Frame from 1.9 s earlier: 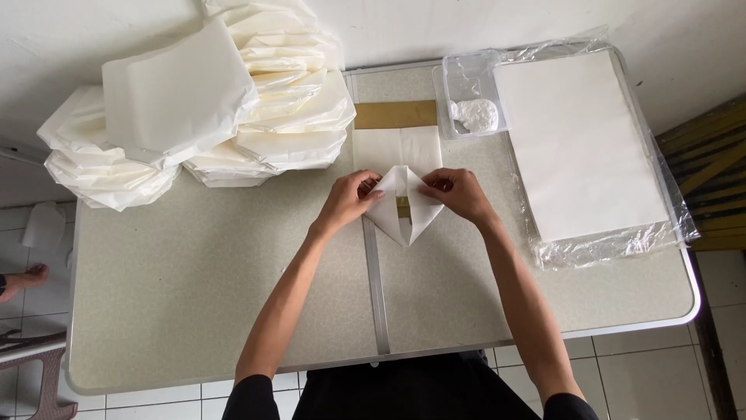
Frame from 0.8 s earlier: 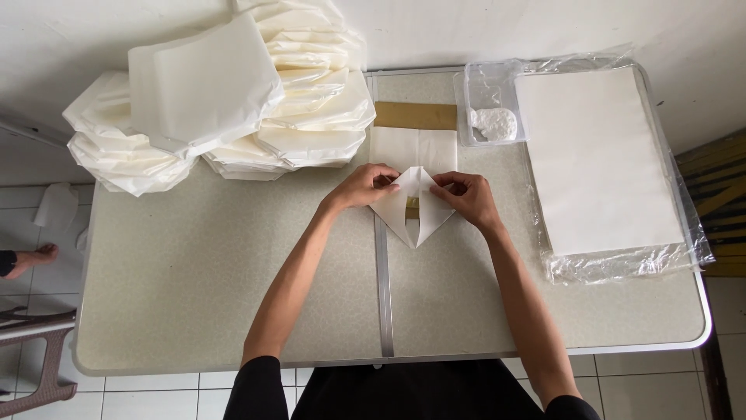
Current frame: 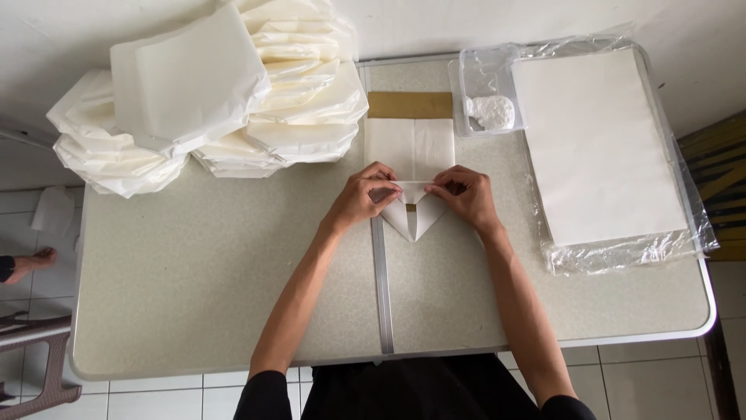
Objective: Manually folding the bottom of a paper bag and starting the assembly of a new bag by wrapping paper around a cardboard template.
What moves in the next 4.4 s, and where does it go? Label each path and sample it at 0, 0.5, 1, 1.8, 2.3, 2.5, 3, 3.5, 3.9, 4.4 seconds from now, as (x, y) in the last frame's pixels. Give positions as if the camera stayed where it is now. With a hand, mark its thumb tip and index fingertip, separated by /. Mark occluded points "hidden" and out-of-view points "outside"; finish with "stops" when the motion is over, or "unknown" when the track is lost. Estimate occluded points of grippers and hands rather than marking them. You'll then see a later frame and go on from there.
left hand: (397, 196)/(399, 192) (413, 209)/(409, 204) (418, 239)/(415, 233) (422, 238)/(415, 236) (423, 237)/(418, 235) (426, 225)/(420, 223) (408, 188)/(412, 187) (411, 236)/(401, 218) (410, 204)/(407, 204) (415, 240)/(406, 209)
right hand: (428, 188)/(432, 186) (419, 188)/(414, 183) stops

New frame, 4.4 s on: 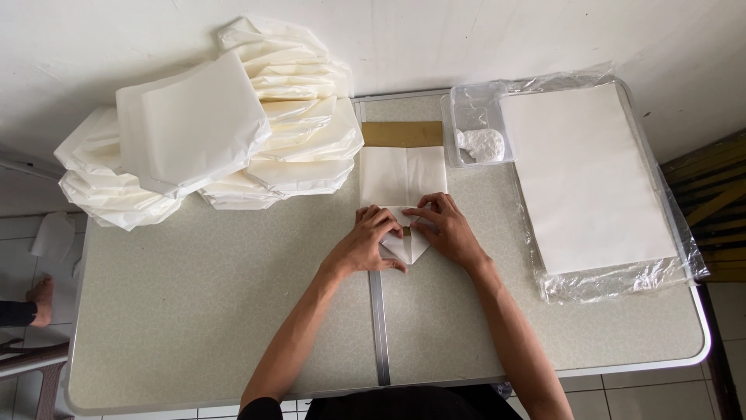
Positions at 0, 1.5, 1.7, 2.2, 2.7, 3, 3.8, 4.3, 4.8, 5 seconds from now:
white folded paper bag: (403, 195) (405, 193) (405, 193) (403, 201) (396, 193) (397, 199) (408, 207) (408, 208) (399, 190) (410, 174)
yellow-brown cardboard template: (403, 177) (404, 176) (405, 178) (402, 185) (399, 178) (398, 183) (410, 189) (409, 191) (398, 168) (412, 152)
left hand: (409, 269)/(400, 238) (401, 223)/(390, 204) (399, 226)/(394, 220) (400, 249)/(394, 247) (416, 249)/(386, 223) (385, 229)/(357, 195) (382, 223)/(389, 222) (385, 229)/(395, 232) (360, 217)/(377, 207) (387, 229)/(383, 222)
right hand: (412, 226)/(407, 213) (408, 225)/(414, 197) (413, 229)/(413, 201) (418, 254)/(408, 216) (425, 224)/(435, 195) (422, 228)/(428, 198) (443, 208)/(470, 178) (441, 211)/(457, 181) (417, 231)/(428, 191) (429, 221)/(442, 190)

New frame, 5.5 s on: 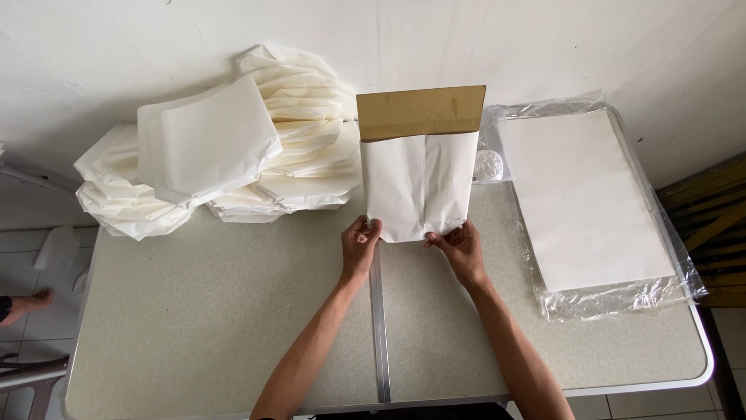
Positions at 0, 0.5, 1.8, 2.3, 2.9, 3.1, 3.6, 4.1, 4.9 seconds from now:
white folded paper bag: (418, 187) (415, 182) (477, 168) (486, 168) (425, 146) (324, 112) (220, 142) stops
yellow-brown cardboard template: (420, 165) (408, 159) (317, 200) (407, 249) (409, 254) (413, 257) (418, 254) (406, 254) (417, 251)
clear plastic tub of white paste: (488, 150) (488, 150) (488, 150) (488, 150) (488, 150) (488, 150) (488, 150) (488, 150) (474, 139)
left hand: (379, 222)/(381, 224) (382, 224)/(389, 215) (243, 205)/(238, 194) (387, 210)/(375, 203) (386, 217)/(369, 199) (384, 218)/(366, 198) (375, 213)/(354, 198) (388, 216)/(366, 199) (395, 218)/(374, 205)
right hand: (430, 237)/(443, 213) (447, 223)/(458, 197) (510, 205)/(519, 194) (521, 209)/(527, 195) (450, 192)/(443, 182) (358, 181)/(331, 167) (226, 221)/(206, 184) (390, 159)/(382, 146) (480, 180)/(505, 155)

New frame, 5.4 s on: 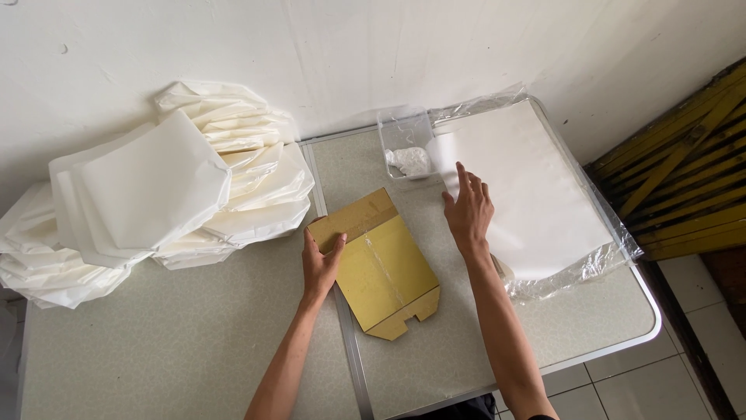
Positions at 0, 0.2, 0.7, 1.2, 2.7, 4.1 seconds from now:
yellow-brown cardboard template: (375, 262) (373, 263) (353, 239) (350, 211) (367, 239) (361, 240)
white paper sheet: (519, 189) (522, 192) (448, 212) (386, 266) (365, 281) (370, 270)
left hand: (347, 233)/(326, 223) (347, 234)/(326, 223) (314, 212)/(298, 197) (299, 178)/(290, 172) (324, 246)/(316, 235) (332, 246)/(316, 236)
right hand: (447, 194)/(458, 167) (466, 191)/(464, 173) (404, 242)/(394, 231) (394, 270)/(361, 272) (410, 227)/(404, 212) (397, 232)/(393, 215)

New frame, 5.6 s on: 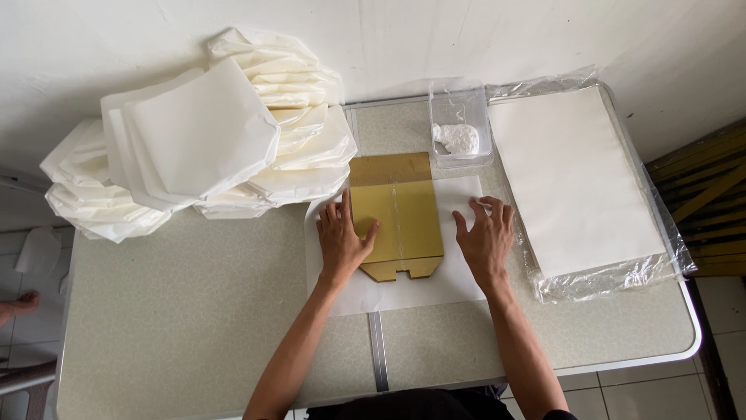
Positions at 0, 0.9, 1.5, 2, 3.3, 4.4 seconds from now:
white paper sheet: (396, 245) (386, 247) (384, 248) (383, 246) (384, 247) (373, 238)
left hand: (379, 223)/(348, 193) (368, 225)/(351, 203) (377, 275)/(355, 206) (378, 274)/(357, 205) (379, 272)/(358, 205) (375, 246)/(349, 195)
right hand: (457, 213)/(473, 202) (423, 223)/(420, 200) (406, 219)/(410, 192) (403, 221)/(400, 196) (406, 221)/(403, 196) (393, 227)/(389, 197)

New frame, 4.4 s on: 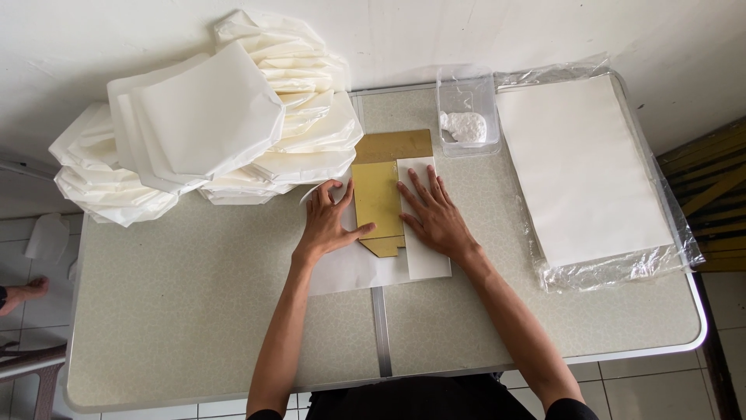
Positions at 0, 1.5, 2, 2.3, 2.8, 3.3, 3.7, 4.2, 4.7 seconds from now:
left hand: (379, 234)/(353, 183) (392, 228)/(361, 189) (393, 228)/(358, 186) (400, 232)/(389, 196) (403, 232)/(396, 196) (399, 216)/(396, 194) (423, 194)/(444, 172) (430, 194)/(441, 181) (426, 222)/(430, 192)
right hand: (398, 215)/(394, 185) (406, 217)/(409, 183) (401, 232)/(400, 192) (401, 230)/(416, 177) (401, 230)/(406, 188) (408, 226)/(403, 188) (443, 194)/(493, 153) (437, 257)/(468, 180) (450, 301)/(441, 232)

